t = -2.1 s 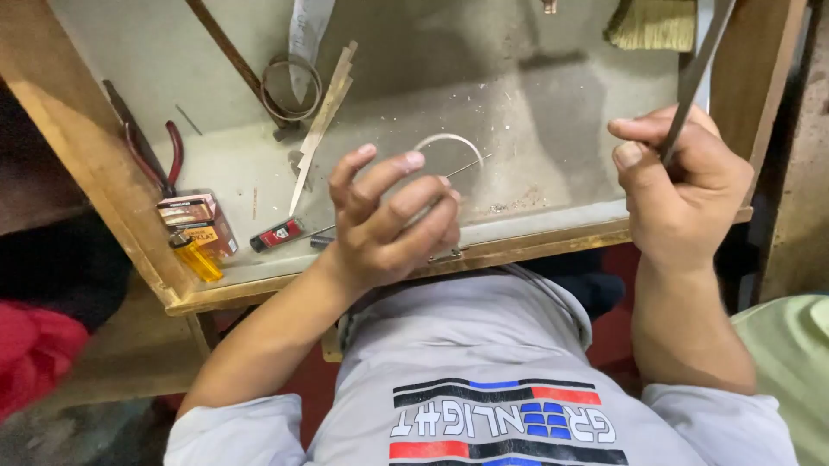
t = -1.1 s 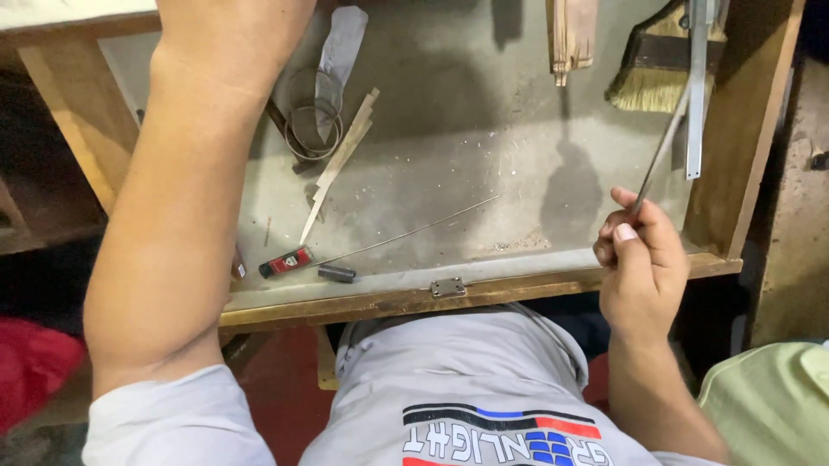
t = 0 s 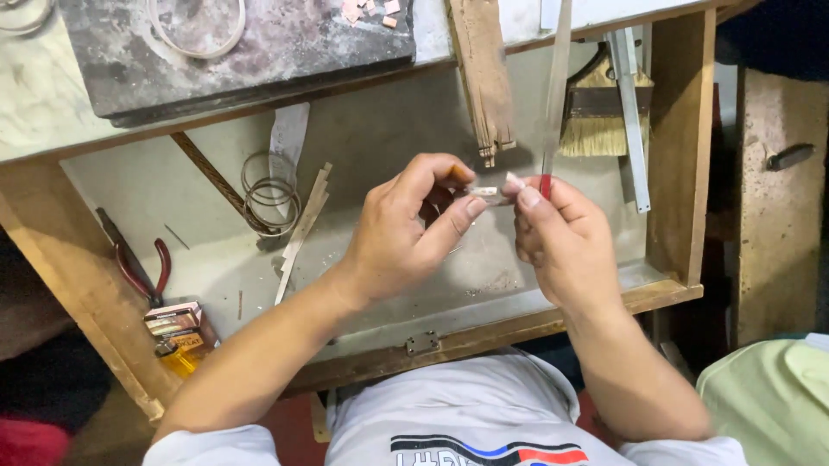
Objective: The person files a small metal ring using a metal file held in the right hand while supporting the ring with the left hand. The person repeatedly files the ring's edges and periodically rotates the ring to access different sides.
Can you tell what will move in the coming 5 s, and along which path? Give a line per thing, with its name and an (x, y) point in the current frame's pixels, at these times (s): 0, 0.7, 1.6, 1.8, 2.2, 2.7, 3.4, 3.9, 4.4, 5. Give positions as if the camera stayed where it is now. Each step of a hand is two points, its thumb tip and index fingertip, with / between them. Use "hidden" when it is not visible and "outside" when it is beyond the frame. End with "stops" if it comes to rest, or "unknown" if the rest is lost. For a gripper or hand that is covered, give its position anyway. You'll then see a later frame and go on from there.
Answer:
metal file with red handle: (556, 91) (506, 147) (509, 137) (506, 173) (507, 161) (510, 157) (321, 315) (464, 258) (598, 205) (502, 374)
silver bangle ring: (490, 195) (492, 135) (489, 138) (492, 136) (493, 135) (497, 134) (500, 145) (494, 155) stops
left hand: (477, 197)/(469, 178) (484, 161)/(480, 156) (483, 165)/(474, 159) (486, 165)/(474, 160) (485, 165)/(474, 161) (485, 163)/(472, 164) (487, 169)/(468, 174) (482, 175)/(459, 185) (480, 171)/(462, 178) (482, 172)/(457, 183)
right hand: (528, 192)/(511, 191) (503, 233)/(514, 187) (500, 236)/(517, 192) (500, 253)/(515, 210) (504, 247)/(516, 205) (507, 244)/(519, 201) (404, 387)/(378, 340) (521, 464)/(469, 402) (572, 301)/(609, 258) (556, 421)/(558, 395)

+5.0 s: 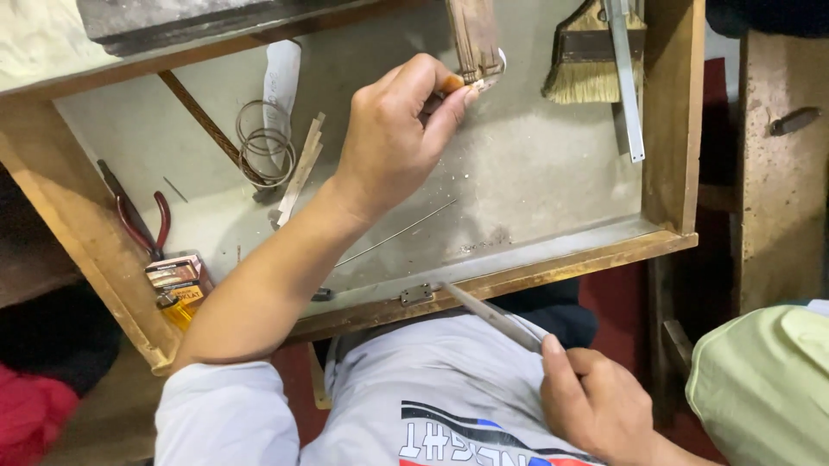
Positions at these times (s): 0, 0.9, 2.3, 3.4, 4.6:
metal file with red handle: (495, 318) (491, 95) (490, 97) (490, 59) (493, 79)
left hand: (468, 92)/(443, 103) (474, 93)/(460, 94) stops
right hand: (549, 364)/(549, 333) (496, 182)/(504, 137) (495, 189)/(503, 144) (495, 163)/(505, 115) (497, 181)/(508, 135)

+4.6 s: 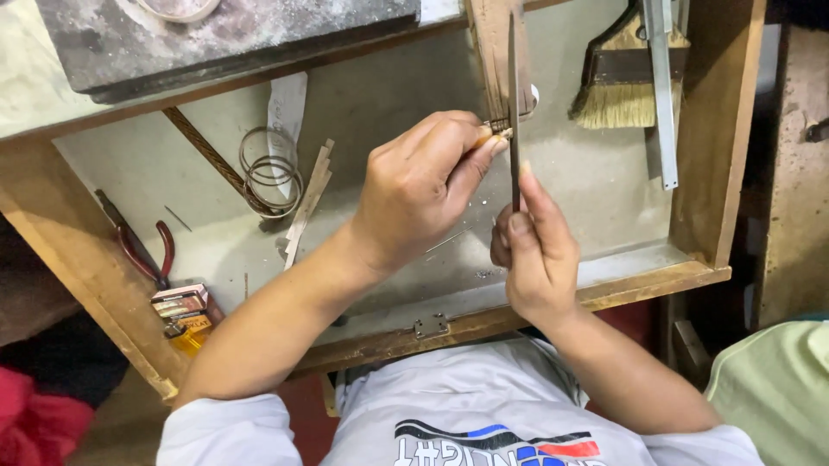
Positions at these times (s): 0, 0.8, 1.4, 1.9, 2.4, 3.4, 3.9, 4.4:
metal file with red handle: (514, 114) (511, 129) (509, 120) (510, 116) (507, 91) (512, 141) (508, 88) (509, 81)
right hand: (517, 223)/(529, 174) (518, 228)/(527, 181) (520, 215)/(521, 170) (520, 212)/(523, 166) (519, 199)/(523, 150) (522, 229)/(522, 187) (519, 195)/(524, 146) (519, 193)/(524, 145)

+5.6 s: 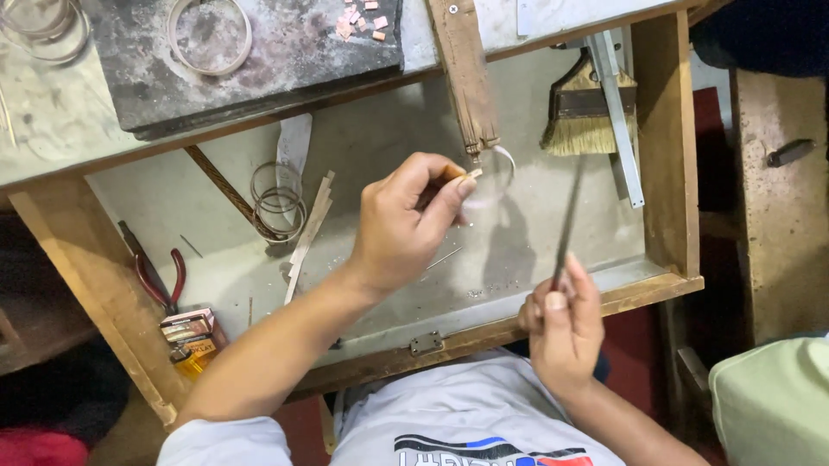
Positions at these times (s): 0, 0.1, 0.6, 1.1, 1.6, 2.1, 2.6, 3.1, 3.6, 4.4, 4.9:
metal file with red handle: (569, 223) (622, 201) (590, 178) (652, 125) (602, 109) (595, 115) (572, 123) (554, 121) (543, 68) (490, 144) (489, 134)
silver bangle ring: (486, 176) (494, 218) (503, 229) (518, 238) (492, 214) (502, 215) (505, 228) (478, 217) (478, 141) (486, 135) (486, 135)
left hand: (466, 185)/(458, 186) (464, 199)/(465, 198) (489, 230)/(497, 232) (486, 226)/(490, 220) (479, 215)/(486, 215) (482, 209)/(488, 210) (486, 209)/(489, 210) (450, 181)/(468, 180) (465, 163)/(461, 154) (470, 156)/(463, 160) (469, 155)/(462, 162)
right hand: (553, 301)/(570, 259) (582, 285)/(600, 245) (560, 272)/(553, 235) (608, 260)/(575, 240) (557, 229)/(541, 234) (546, 232)/(536, 235) (538, 238)/(524, 239) (513, 214)/(505, 216) (532, 142)/(515, 118) (503, 230)/(502, 191) (505, 222)/(504, 183)

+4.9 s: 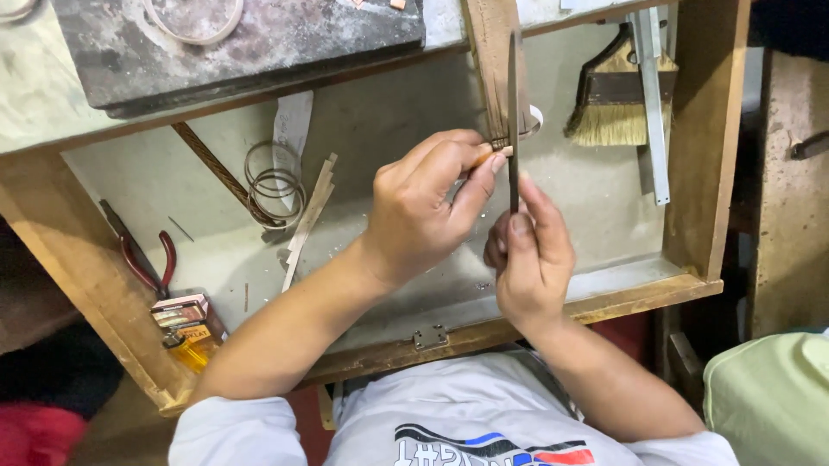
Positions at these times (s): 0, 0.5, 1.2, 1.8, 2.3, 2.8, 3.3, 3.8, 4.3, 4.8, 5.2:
metal file with red handle: (513, 123) (514, 104) (513, 136) (514, 150) (518, 104) (515, 144) (532, 160) (515, 131) (517, 113) (517, 159) (518, 153)
silver bangle ring: (517, 131) (512, 130) (510, 132) (510, 129) (511, 129) (509, 128) (503, 142) (506, 139) stops
right hand: (524, 221)/(526, 179) (520, 214)/(525, 172) (519, 230)/(524, 186) (523, 238)/(528, 193) (524, 211)/(532, 162) (526, 235)/(530, 192) (545, 246)/(546, 203) (527, 227)/(530, 183) (525, 222)/(532, 177) (526, 247)/(529, 203) (524, 244)/(532, 203)

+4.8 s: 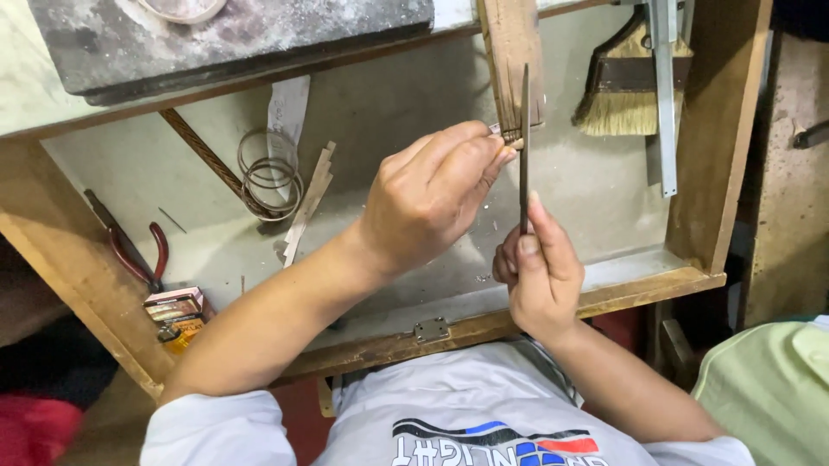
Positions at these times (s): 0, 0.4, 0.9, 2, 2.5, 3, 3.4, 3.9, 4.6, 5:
metal file with red handle: (525, 150) (526, 144) (525, 102) (527, 115) (525, 107) (525, 125) (524, 108) (647, 178) (688, 175) (754, 150)
silver bangle ring: (517, 124) (517, 125) (518, 125) (518, 131) (518, 128) (516, 126) (517, 129) (528, 127) (544, 227) (569, 258)
left hand: (505, 147)/(500, 148) (507, 153)/(495, 148) (505, 153)/(493, 148) (505, 153)/(495, 151) (504, 155)/(493, 153) (506, 153)/(494, 151) (502, 157)/(492, 154) (501, 157)/(491, 149) (518, 221)/(529, 230) (525, 236)/(528, 245)
right hand: (531, 241)/(537, 197) (529, 239)/(539, 197) (530, 209)/(540, 163) (524, 224)/(538, 178) (525, 212)/(536, 169) (523, 229)/(536, 185) (526, 211)/(536, 165) (602, 270)/(623, 228) (624, 276)/(618, 228) (677, 261)/(661, 235)

